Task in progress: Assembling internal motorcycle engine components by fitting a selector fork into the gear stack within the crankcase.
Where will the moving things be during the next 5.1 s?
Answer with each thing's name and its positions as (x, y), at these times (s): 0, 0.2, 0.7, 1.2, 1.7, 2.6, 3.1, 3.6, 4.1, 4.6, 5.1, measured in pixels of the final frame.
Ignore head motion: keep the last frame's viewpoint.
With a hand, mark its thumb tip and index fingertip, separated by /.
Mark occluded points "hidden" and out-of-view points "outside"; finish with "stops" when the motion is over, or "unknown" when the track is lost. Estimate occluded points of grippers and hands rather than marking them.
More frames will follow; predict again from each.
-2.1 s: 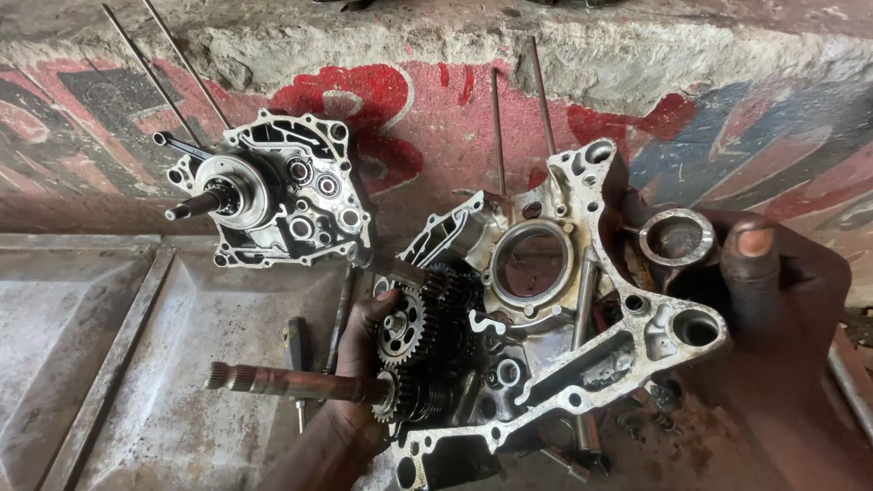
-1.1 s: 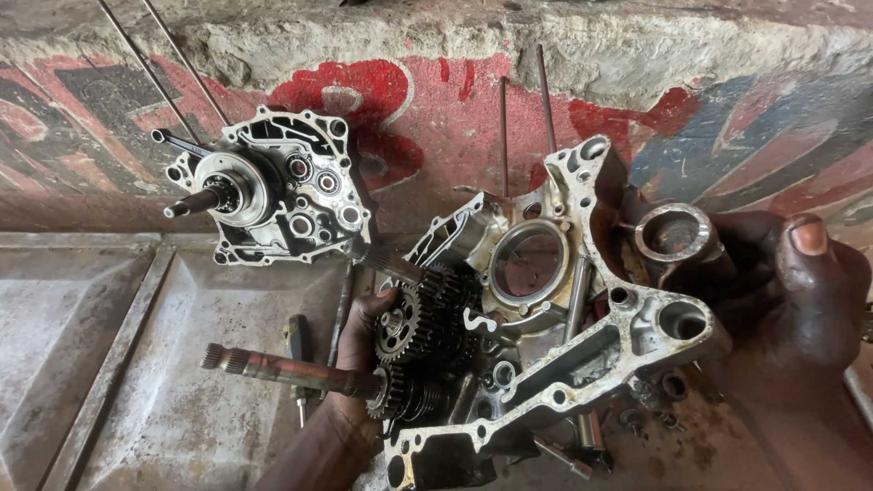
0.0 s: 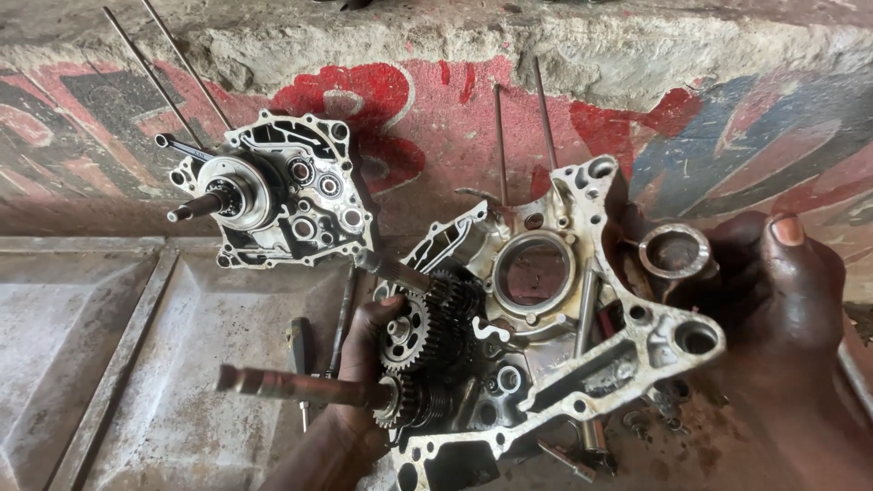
crankcase half with gear stack: (525, 334) (502, 322) (470, 310) (468, 311) (467, 313) (474, 308) (463, 307) stops
silver selector fork: hidden hidden (546, 391) (546, 391) (546, 391) hidden hidden (539, 400) (480, 341) (486, 336) (489, 331)
left hand: (401, 295)/(449, 293) (383, 285)/(433, 249) (411, 301)/(382, 282) (419, 301)/(375, 292) (418, 301)/(405, 269) (421, 291)/(377, 265) (402, 289)/(387, 265) (407, 292)/(391, 262) (405, 293)/(396, 270) stops
right hand: (783, 227)/(698, 246) (750, 219)/(691, 245) (651, 219)/(639, 206) (612, 271)/(601, 256) (615, 326)/(613, 333) (563, 392)/(566, 429) (546, 402)/(559, 443) (540, 424)/(529, 422) (502, 361)/(511, 349) (519, 345)/(523, 330) (519, 333)/(510, 326)

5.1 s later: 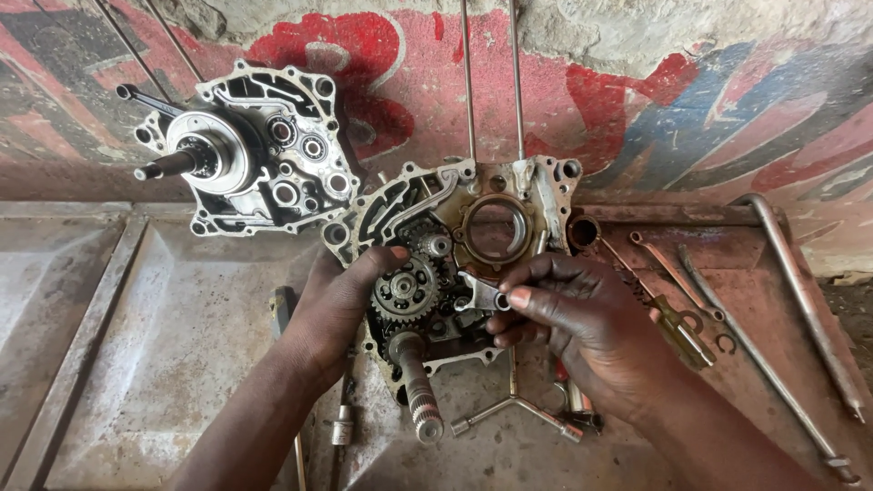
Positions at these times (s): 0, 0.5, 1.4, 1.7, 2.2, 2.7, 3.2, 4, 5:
silver selector fork: (484, 296) (472, 305) (478, 306) (487, 304) (558, 384) (540, 360) (540, 360) (540, 360) hidden
oily steel selector fork: (584, 420) (584, 420) (584, 420) (584, 420) (584, 420) (584, 420) (573, 371) (551, 266) (478, 249)
left hand: (400, 256)/(390, 231) (399, 253)/(381, 227) (400, 256)/(382, 229) (398, 255)/(386, 229) (402, 255)/(386, 250) (400, 255)/(404, 236) (400, 258)/(381, 232) (403, 255)/(381, 226) (396, 250)/(399, 229)
right hand: (515, 298)/(506, 291) (484, 336)/(485, 310) (489, 316)/(493, 312) (498, 311)/(515, 316) (570, 391)/(553, 386) (632, 366)/(590, 371) (596, 427)/(610, 417) (554, 298)/(561, 313) (491, 275)/(509, 256)

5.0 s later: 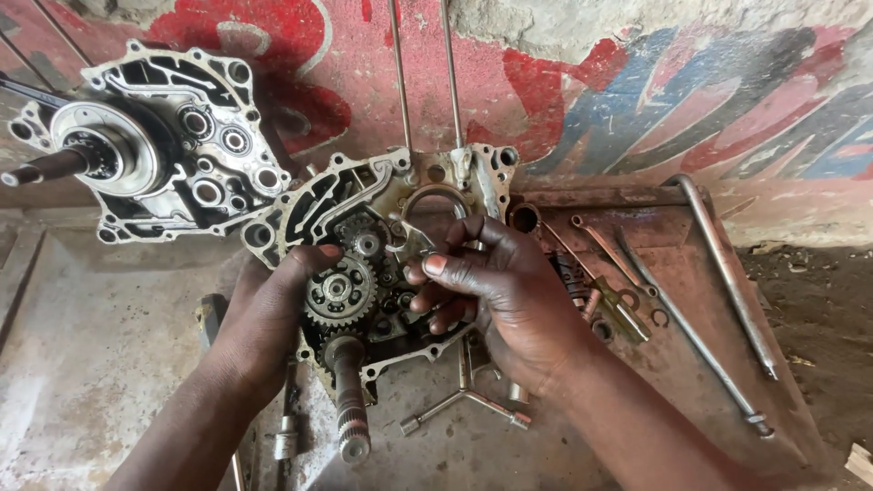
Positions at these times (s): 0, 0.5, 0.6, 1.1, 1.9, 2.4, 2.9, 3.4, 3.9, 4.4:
oily steel selector fork: (413, 245) (413, 257) (407, 258) (431, 259) (436, 255) (436, 254) (431, 275) (432, 273) (428, 280) (416, 280)
left hand: (326, 252)/(333, 227) (327, 252)/(341, 231) (328, 252)/(338, 232) (329, 253)/(322, 225) (327, 253)/(314, 234) (328, 252)/(311, 231) (327, 250)/(324, 232) (329, 250)/(334, 236) (326, 252)/(316, 230) (325, 250)/(308, 234)
right hand: (429, 271)/(447, 251) (412, 289)/(436, 265) (419, 269)/(437, 267) (441, 286)/(437, 250) (447, 277)/(446, 242) (445, 279)/(442, 244) (451, 277)/(446, 257) (466, 274)/(445, 253) (458, 272)/(443, 251) (445, 280)/(424, 277)

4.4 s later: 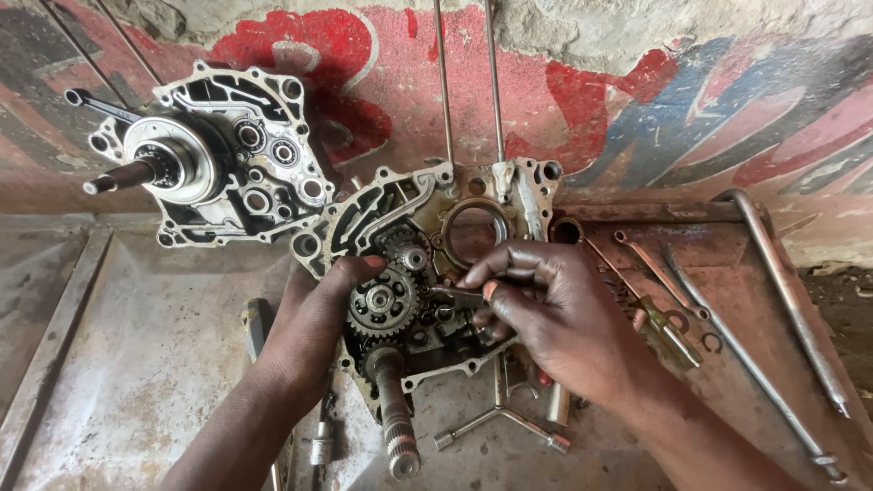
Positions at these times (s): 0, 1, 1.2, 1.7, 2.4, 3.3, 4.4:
crankcase half with gear stack: (432, 281) (433, 285) (432, 284) (432, 284) (433, 283) (443, 300) (459, 310)
oily steel selector fork: (457, 295) (440, 336) (436, 338) (440, 332) (438, 318) (448, 321) (467, 343)
left hand: (371, 263)/(352, 245) (375, 264)/(366, 252) (373, 263)/(368, 247) (372, 265)/(365, 241) (372, 265)/(385, 248) (385, 282)/(385, 260) (402, 291)/(403, 268)
right hand: (486, 295)/(464, 291) (442, 342)/(446, 332) (441, 346)/(436, 331) (450, 344)/(441, 330) (464, 343)/(454, 328) (443, 334)/(445, 303) (460, 360)/(461, 344)

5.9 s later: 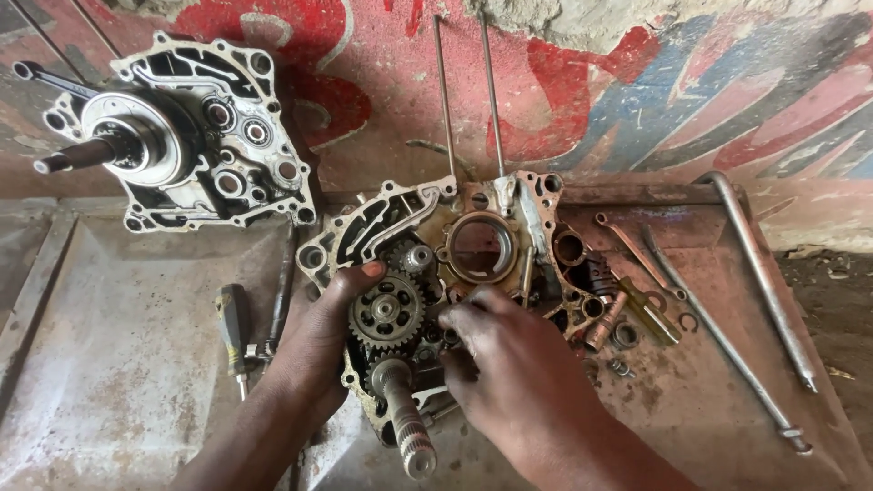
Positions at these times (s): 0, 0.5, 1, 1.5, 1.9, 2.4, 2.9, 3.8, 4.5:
oily steel selector fork: (445, 331) hidden hidden hidden hidden hidden hidden hidden (440, 313)
right hand: (444, 364)/(439, 319) (435, 370)/(435, 322) (437, 357)/(437, 328) (434, 333)/(446, 305) (451, 347)/(441, 303) (449, 346)/(437, 318) (447, 346)/(438, 303) (448, 346)/(442, 307) (443, 358)/(444, 279)

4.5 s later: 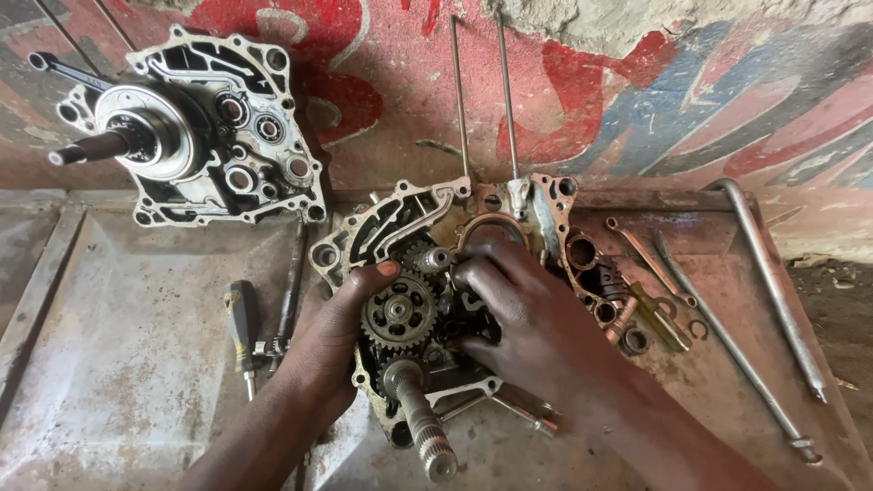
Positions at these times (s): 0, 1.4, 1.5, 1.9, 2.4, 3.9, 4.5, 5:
left hand: (393, 268)/(391, 249) (395, 265)/(403, 254) (395, 267)/(401, 252) (395, 267)/(391, 260) (398, 266)/(407, 255) (405, 260)/(410, 234) (404, 259)/(414, 240) (404, 258)/(416, 240)
right hand: (453, 359)/(457, 280) (452, 339)/(450, 299) (452, 344)/(450, 297) (447, 341)/(446, 286) (451, 348)/(454, 281) (451, 335)/(465, 298) (452, 337)/(453, 284) (461, 341)/(470, 283)

